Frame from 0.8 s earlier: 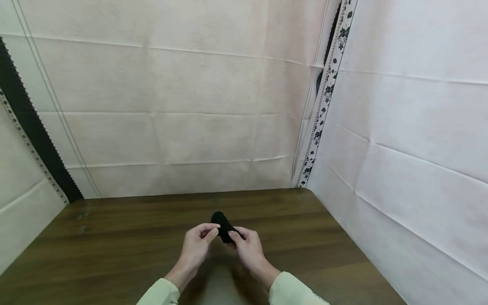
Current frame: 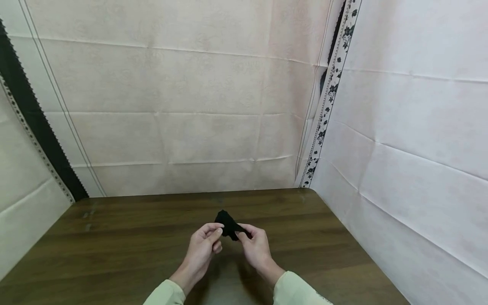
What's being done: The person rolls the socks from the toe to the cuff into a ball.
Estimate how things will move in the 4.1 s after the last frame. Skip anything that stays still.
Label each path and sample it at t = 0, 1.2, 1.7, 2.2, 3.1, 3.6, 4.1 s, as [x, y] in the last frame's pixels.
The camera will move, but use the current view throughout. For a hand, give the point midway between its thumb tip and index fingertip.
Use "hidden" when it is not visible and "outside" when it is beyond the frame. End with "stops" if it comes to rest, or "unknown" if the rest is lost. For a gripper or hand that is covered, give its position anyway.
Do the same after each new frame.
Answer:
black sock bundle: [228, 225] [224, 229] [220, 232] [220, 235] [216, 243] [215, 245] [220, 240]
left hand: [222, 228] [214, 221] [212, 223] [211, 227] [207, 236] [210, 239] [212, 236]
right hand: [233, 229] [229, 231] [228, 233] [227, 234] [223, 240] [223, 242] [226, 235]

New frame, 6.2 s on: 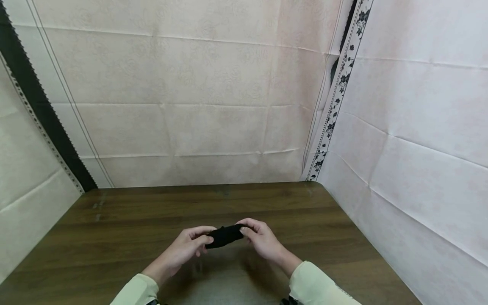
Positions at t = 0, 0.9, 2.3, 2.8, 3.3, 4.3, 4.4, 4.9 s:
black sock bundle: [225, 236] [222, 243] [217, 238] [216, 241] [218, 245] [216, 250] stops
right hand: [236, 228] [234, 235] [231, 229] [229, 233] [230, 235] [227, 245] [226, 246] [224, 249]

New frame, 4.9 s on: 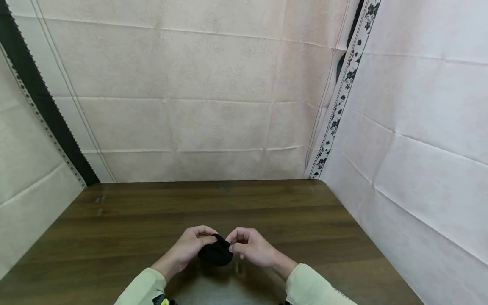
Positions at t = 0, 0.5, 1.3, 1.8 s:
black sock bundle: [217, 251] [218, 255] [226, 237] [228, 239]
left hand: [216, 237] [221, 238] [199, 227] [194, 227]

